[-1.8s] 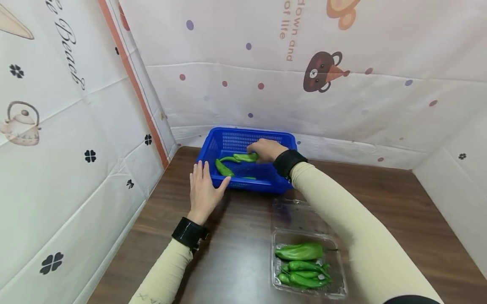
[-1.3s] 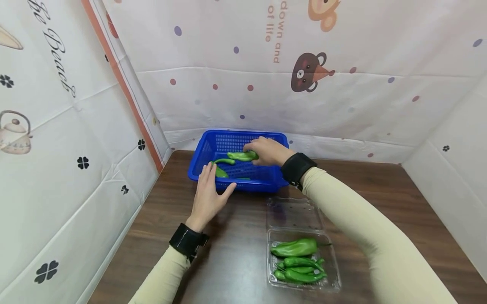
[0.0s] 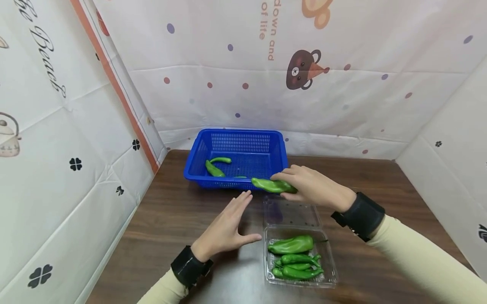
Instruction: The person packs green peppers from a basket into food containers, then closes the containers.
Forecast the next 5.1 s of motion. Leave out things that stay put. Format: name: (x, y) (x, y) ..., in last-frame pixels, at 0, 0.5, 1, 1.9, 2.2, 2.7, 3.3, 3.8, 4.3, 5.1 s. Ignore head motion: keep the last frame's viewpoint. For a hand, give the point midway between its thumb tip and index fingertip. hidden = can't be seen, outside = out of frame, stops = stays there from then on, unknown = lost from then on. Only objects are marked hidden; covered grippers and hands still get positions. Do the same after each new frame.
large plump green pepper: (274, 186) (287, 205) (294, 219) (297, 237) (296, 246) (296, 257) (294, 262) stops
left hand: (258, 218) (270, 237) unknown
right hand: (279, 190) (293, 210) (300, 224) (301, 243) (302, 253) (300, 264) (300, 268) (300, 263) (296, 258) (296, 257)

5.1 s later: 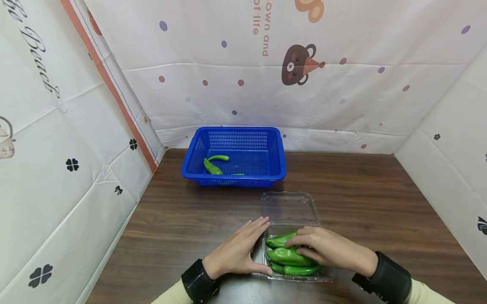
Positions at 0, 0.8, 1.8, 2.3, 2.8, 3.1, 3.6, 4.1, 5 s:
left hand: (273, 249) (258, 222) (200, 171) stops
right hand: (293, 253) (293, 250) (247, 184) (226, 151) (221, 148) (222, 149) (223, 156) (223, 160) (226, 154)

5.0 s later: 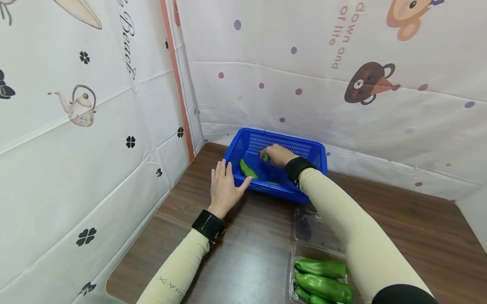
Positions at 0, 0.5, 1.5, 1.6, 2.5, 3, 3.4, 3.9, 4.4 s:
thin curved green pepper: (266, 157) (279, 151) (297, 159) (301, 160) (318, 201) (325, 225) (325, 238) (323, 257) (318, 265)
left hand: (241, 170) (242, 171) (263, 183) (271, 191) (300, 231) (307, 257) (305, 267) (306, 270) unknown
right hand: (267, 159) (277, 156) (297, 159) (301, 162) (321, 206) (328, 230) (327, 244) (325, 262) (319, 268)

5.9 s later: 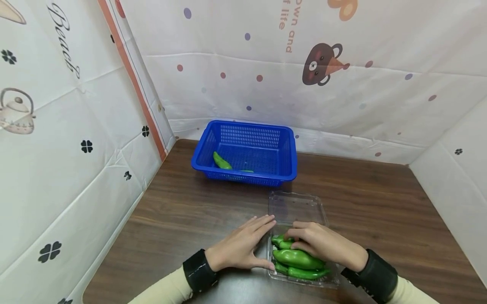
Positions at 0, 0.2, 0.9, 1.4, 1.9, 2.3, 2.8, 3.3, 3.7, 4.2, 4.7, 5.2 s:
left hand: (277, 246) (274, 234) (228, 175) (211, 164) (209, 162) stops
right hand: (290, 247) (290, 244) (273, 198) (248, 164) (235, 150) (227, 151) (224, 154) (223, 161) (223, 164) (226, 165) (222, 163) (227, 166)

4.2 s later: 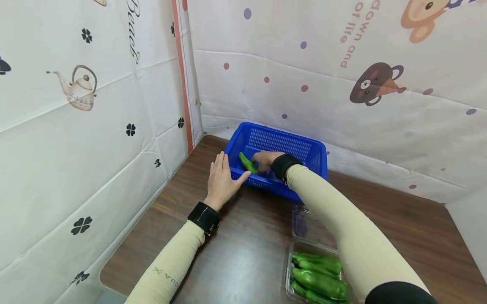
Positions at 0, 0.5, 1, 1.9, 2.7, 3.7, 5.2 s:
tapered green pepper: (249, 164) (251, 162) (254, 163) (260, 159) (275, 160) (311, 199) (332, 254)
right hand: (255, 170) (251, 167) (256, 170) (262, 161) (280, 164) (319, 204) (343, 254)

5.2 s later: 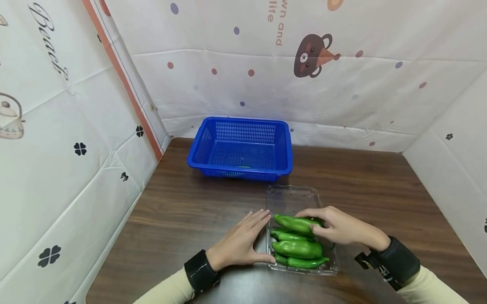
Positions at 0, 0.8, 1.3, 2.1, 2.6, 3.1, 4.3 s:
right hand: (304, 222) (301, 222) (302, 228) (300, 228) (299, 226) (277, 193) (243, 163)

